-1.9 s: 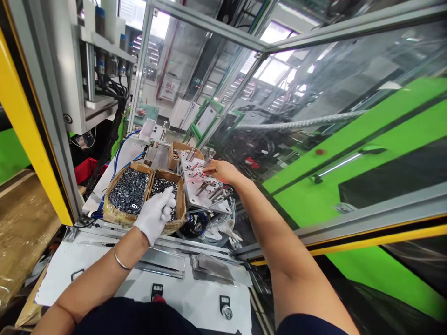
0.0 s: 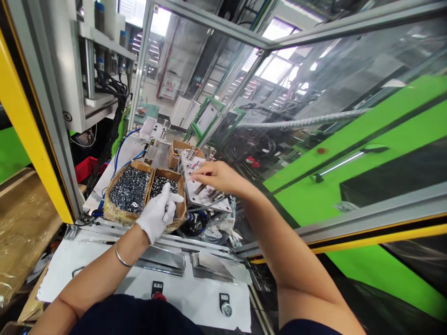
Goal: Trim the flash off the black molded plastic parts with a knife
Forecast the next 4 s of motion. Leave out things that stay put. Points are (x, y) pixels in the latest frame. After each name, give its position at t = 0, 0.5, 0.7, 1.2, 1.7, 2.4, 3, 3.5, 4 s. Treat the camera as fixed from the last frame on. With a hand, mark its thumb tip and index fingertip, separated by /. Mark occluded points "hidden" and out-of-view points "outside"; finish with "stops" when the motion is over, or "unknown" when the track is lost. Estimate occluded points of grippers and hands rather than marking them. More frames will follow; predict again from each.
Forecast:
left hand: (170, 181)/(181, 199) (177, 194)/(174, 191) (171, 192)/(170, 188) (167, 193)/(168, 182) (161, 193)/(161, 182) (160, 194)/(161, 183) (154, 194)/(154, 183) (154, 194)/(155, 182) (149, 194)/(149, 182)
right hand: (192, 177)/(189, 180) (189, 180)/(186, 181) (209, 165)/(210, 170) unknown

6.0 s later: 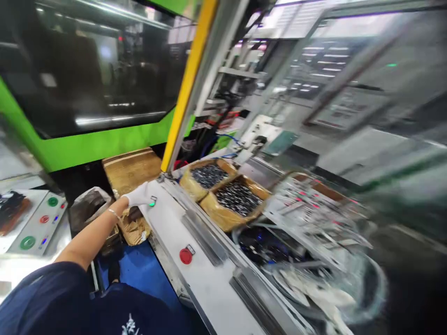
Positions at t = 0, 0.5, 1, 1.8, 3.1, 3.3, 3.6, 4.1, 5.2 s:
black molded plastic part: (10, 206) (10, 206) (6, 280) outside outside outside outside outside outside
small white wiping cloth: hidden hidden hidden (53, 326) outside outside outside outside outside

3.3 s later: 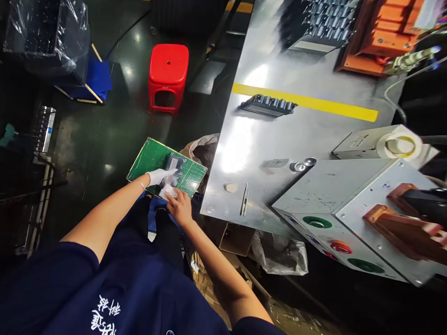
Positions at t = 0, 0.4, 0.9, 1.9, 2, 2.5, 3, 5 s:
small white wiping cloth: (167, 191) (165, 190) (183, 193) (207, 178) (185, 169) (169, 168) (169, 162) (170, 160)
right hand: (167, 201)/(163, 193) (167, 199)/(163, 192) (187, 199)/(184, 192) (200, 178)/(209, 173) (182, 170)/(189, 163) (173, 169)/(176, 171) (175, 163)/(177, 165) (175, 165)/(179, 165)

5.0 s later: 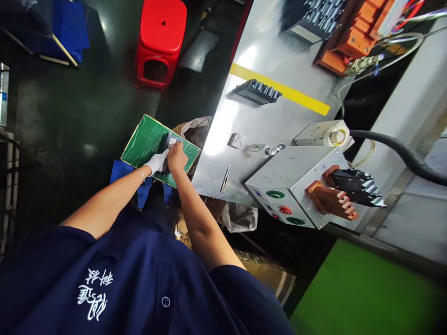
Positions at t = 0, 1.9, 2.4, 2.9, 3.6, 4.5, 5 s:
black molded plastic part: (169, 152) (201, 175) (271, 207) (233, 218) (188, 212) (215, 219) (209, 225)
slim metal trimming knife: (225, 179) (228, 168) (230, 175) (233, 191) (236, 177) (267, 185) (271, 185)
small white wiping cloth: (172, 143) (228, 191) (228, 191) hidden hidden hidden hidden
left hand: (169, 152)/(168, 163) (208, 183)/(197, 179) (277, 234)/(268, 201) (229, 208)/(243, 204) (195, 207)/(199, 163) (229, 216)/(234, 165) (222, 221)/(227, 171)
right hand: (174, 147)/(177, 147) (231, 169)/(233, 168) unknown

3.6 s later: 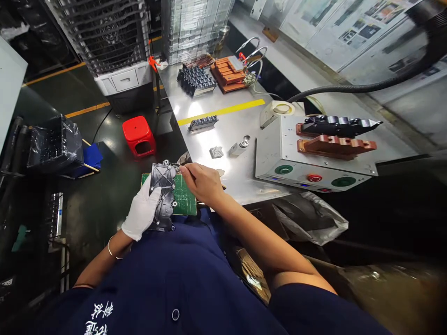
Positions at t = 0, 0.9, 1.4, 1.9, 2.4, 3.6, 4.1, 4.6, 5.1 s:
black molded plastic part: (163, 195) (173, 190) (171, 194) (168, 199) (160, 200) (157, 197) (157, 203) (160, 199) (155, 195)
slim metal trimming knife: (196, 174) (218, 162) (220, 163) (212, 170) (201, 173) (195, 175) (195, 184) (198, 190) (193, 193)
left hand: (159, 188)/(156, 172) (170, 181)/(166, 165) (168, 185)/(165, 168) (165, 190)/(163, 172) (158, 189)/(155, 172) (154, 189)/(154, 172) (156, 192)/(155, 174) (154, 191)/(150, 173) (149, 187)/(143, 171)
right hand: (182, 168)/(182, 173) (193, 162)/(199, 171) (191, 162)/(199, 169) (185, 167)/(195, 173) (182, 166)/(191, 172) (171, 185)/(187, 184) (176, 189)/(193, 191) (178, 186)/(193, 194) (175, 184)/(188, 193)

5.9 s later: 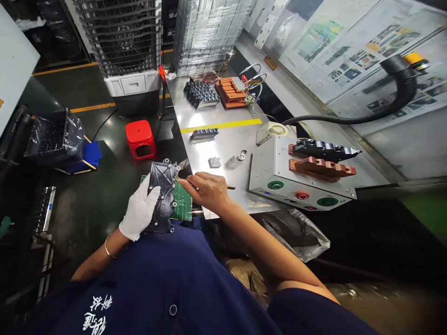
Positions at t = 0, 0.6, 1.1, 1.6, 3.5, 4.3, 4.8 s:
black molded plastic part: (162, 195) (163, 196) (163, 196) (162, 197) (146, 183) hidden hidden
slim metal trimming knife: (203, 183) (208, 179) (205, 179) (208, 178) (174, 187) (175, 187) (201, 186)
right hand: (180, 181)/(190, 187) (181, 183)/(195, 186) (178, 180)/(191, 183) (182, 180)/(195, 184) (174, 186)/(170, 186) (168, 186)/(167, 185) (193, 185)/(192, 177)

